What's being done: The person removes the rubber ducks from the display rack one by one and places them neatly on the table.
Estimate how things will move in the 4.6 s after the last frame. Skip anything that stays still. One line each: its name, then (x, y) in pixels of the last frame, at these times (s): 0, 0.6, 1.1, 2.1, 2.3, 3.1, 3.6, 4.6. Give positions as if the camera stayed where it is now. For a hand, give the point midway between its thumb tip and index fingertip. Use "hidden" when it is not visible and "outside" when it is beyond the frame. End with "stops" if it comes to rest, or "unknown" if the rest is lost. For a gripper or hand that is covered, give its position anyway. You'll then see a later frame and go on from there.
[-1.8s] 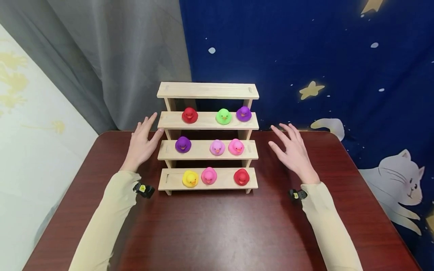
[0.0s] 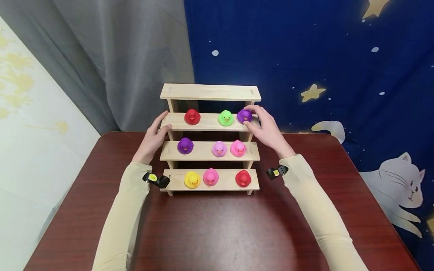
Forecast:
purple rubber duck: (245, 117) (248, 117) (255, 117) (270, 121) (271, 124) (272, 137) (270, 143) (268, 153)
right hand: (239, 116) (242, 114) (252, 113) (268, 119) (268, 123) (270, 136) (267, 142) (265, 153)

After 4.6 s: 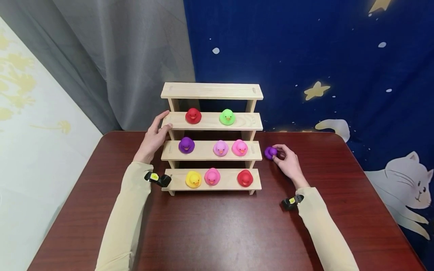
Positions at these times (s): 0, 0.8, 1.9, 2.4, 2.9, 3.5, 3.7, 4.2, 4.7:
right hand: (268, 152) (268, 154) (269, 147) (265, 142) (258, 134) (258, 126) (255, 122) (243, 114) (229, 115)

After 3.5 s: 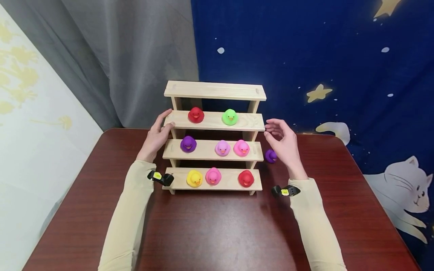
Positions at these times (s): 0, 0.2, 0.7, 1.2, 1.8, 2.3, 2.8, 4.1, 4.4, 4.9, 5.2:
green rubber duck: (230, 117) (230, 117) (230, 117) (230, 117) (230, 118) (230, 121) (237, 122) (260, 128) (265, 130) (271, 131) (276, 132)
right hand: (261, 127) (259, 123) (247, 115) (232, 115) (226, 116) (226, 118) (234, 120) (259, 127) (264, 129) (271, 131) (277, 133)

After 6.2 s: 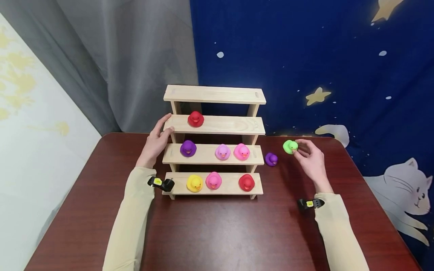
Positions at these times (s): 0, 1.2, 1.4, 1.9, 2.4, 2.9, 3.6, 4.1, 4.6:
green rubber duck: (290, 147) (285, 158) stops
right hand: (289, 146) (284, 158) (284, 159) (284, 156) (283, 148) (278, 144) (256, 135) (242, 132) (225, 129)

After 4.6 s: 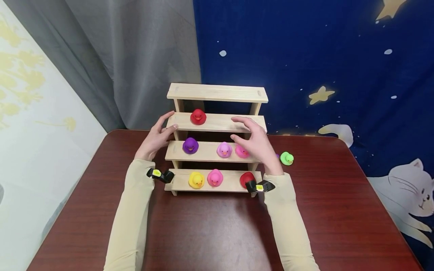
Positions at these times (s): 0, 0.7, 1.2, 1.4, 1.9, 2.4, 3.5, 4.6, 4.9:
red rubber duck: (198, 117) (198, 117) (198, 117) (197, 117) (197, 120) (201, 123) (225, 127) (258, 128) (266, 128)
left hand: (169, 118) (169, 118) (169, 118) (169, 118) (169, 118) (168, 118) (164, 119) (162, 140) (163, 145)
right hand: (226, 127) (204, 123) (195, 115) (192, 114) (191, 117) (195, 120) (220, 124) (255, 125) (264, 124)

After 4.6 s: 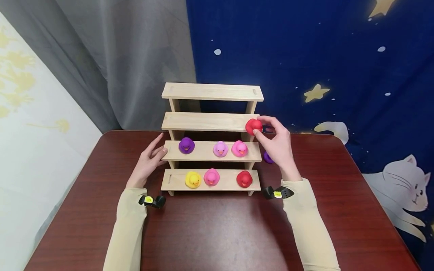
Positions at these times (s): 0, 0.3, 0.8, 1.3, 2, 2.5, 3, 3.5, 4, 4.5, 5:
red rubber duck: (254, 126) (262, 126) (278, 127) (286, 134) (293, 145) (297, 150) (298, 154) (296, 156) stops
right hand: (251, 124) (259, 123) (276, 124) (285, 132) (292, 145) (296, 148) (297, 152) (295, 156) (297, 152) (295, 147) (289, 142)

